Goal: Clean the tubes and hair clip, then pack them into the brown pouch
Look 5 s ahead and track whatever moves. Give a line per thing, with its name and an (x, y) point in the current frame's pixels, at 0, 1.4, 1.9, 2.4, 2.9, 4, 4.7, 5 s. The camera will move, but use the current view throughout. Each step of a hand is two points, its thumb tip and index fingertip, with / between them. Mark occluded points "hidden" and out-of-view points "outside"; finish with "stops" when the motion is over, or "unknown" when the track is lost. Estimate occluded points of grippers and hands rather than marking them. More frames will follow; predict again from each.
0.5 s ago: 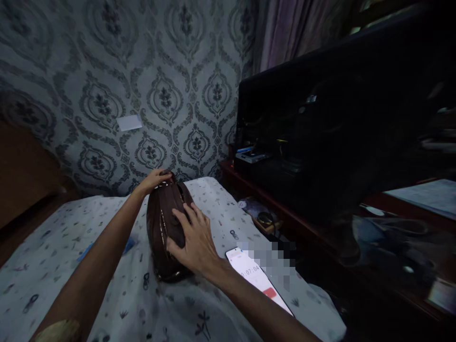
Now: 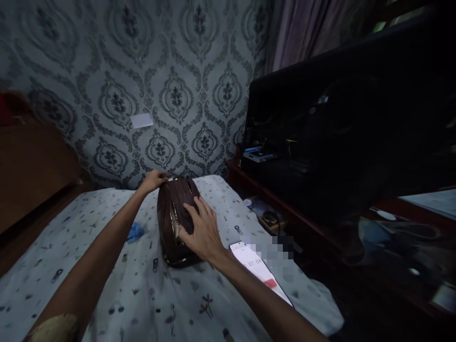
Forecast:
left hand: (170, 180)/(164, 181) (186, 175)/(181, 179) (171, 180)/(167, 181) (170, 186)/(166, 189) (188, 177)/(184, 182) (166, 195)/(172, 192) (192, 187)/(191, 185) (194, 187)/(193, 187)
right hand: (181, 226)/(184, 204) (176, 228)/(182, 206) (178, 240)/(188, 211) (180, 238)/(187, 211) (179, 238)/(189, 211) (181, 239)/(202, 213) (194, 234)/(209, 212) (194, 232)/(209, 212)

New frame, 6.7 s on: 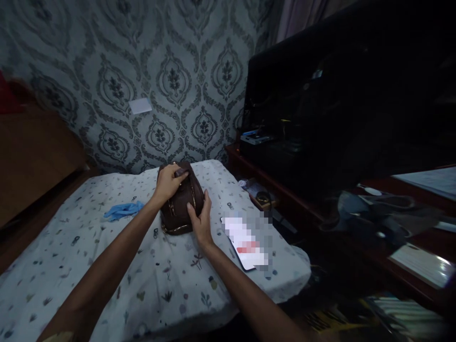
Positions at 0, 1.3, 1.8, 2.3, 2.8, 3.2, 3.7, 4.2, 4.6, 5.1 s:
left hand: (185, 173)/(184, 178) (167, 197)/(169, 201) (190, 187)/(189, 187) (195, 194)/(194, 199) (165, 193)/(166, 194) (163, 194)/(165, 200) (166, 191)/(166, 196) (166, 182)/(167, 186) (173, 181)/(177, 177) (198, 196)/(197, 192)
right hand: (190, 204)/(205, 190) (184, 207)/(204, 190) (187, 207)/(203, 191) (186, 206)/(203, 189) (178, 213)/(204, 190) (179, 212)/(204, 190) (175, 213)/(204, 190) (175, 212)/(204, 190) (176, 213)/(204, 190) (189, 205)/(203, 190)

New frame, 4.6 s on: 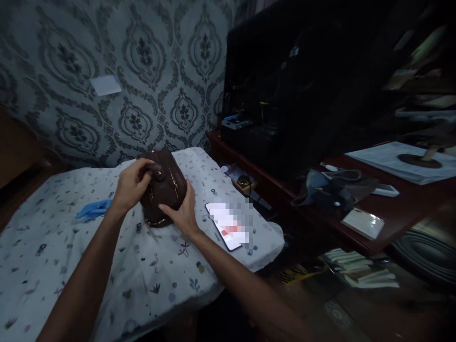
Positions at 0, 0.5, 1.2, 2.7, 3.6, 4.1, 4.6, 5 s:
left hand: (151, 172)/(156, 167) (180, 186)/(179, 181) (172, 160)/(167, 165) (146, 161)/(145, 164) (163, 169)/(166, 165) (167, 159)/(166, 162) stops
right hand: (158, 205)/(186, 178) (171, 195)/(186, 178) (171, 195)/(185, 178) (149, 191)/(143, 173) (173, 188)/(171, 174) (172, 192)/(171, 180) (174, 189)/(181, 174) (159, 198)/(183, 175)

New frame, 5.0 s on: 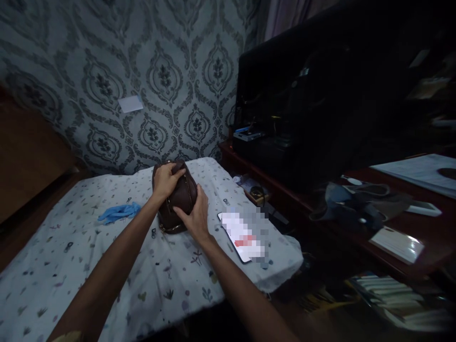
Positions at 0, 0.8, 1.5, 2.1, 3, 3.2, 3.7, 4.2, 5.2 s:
right hand: (174, 206)/(197, 184) (178, 202)/(197, 185) (208, 188)/(202, 194) (182, 196)/(200, 184) (195, 198)/(193, 178) (195, 201)/(201, 183) (194, 202)/(200, 184) (184, 210)/(198, 189) (173, 215)/(197, 186)

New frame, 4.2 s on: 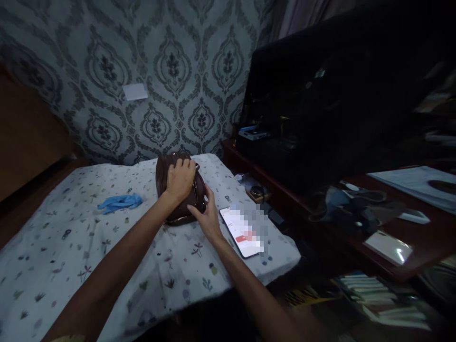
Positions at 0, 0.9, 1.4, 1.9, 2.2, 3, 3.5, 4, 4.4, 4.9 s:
left hand: (190, 170)/(191, 168) (187, 168)/(185, 173) (188, 165)/(187, 169) (189, 164)/(186, 169) (190, 165)/(183, 170) (191, 167)/(185, 171) (190, 163)/(182, 169) (189, 164)/(182, 170) (190, 168)/(183, 173) (171, 169)/(174, 169)
right hand: (189, 204)/(204, 184) (177, 208)/(203, 181) (179, 205)/(204, 178) (183, 197)/(203, 178) (183, 201)/(175, 191) (181, 208)/(169, 197) (184, 202)/(202, 185) stops

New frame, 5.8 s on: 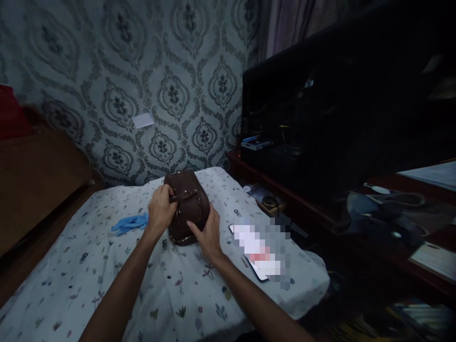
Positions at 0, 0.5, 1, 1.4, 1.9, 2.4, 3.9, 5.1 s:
left hand: (172, 199)/(173, 197) (168, 187)/(168, 185) (169, 181)/(172, 188) (171, 187)/(173, 192) (195, 198)/(198, 190) (192, 188)/(192, 191) (196, 190)/(194, 194) (170, 190)/(174, 191)
right hand: (189, 219)/(209, 202) (189, 218)/(210, 200) (189, 219)/(210, 200) (189, 219)/(210, 199) (189, 222)/(211, 199) (197, 220)/(209, 200) (194, 216)/(209, 197) (190, 225)/(177, 212)

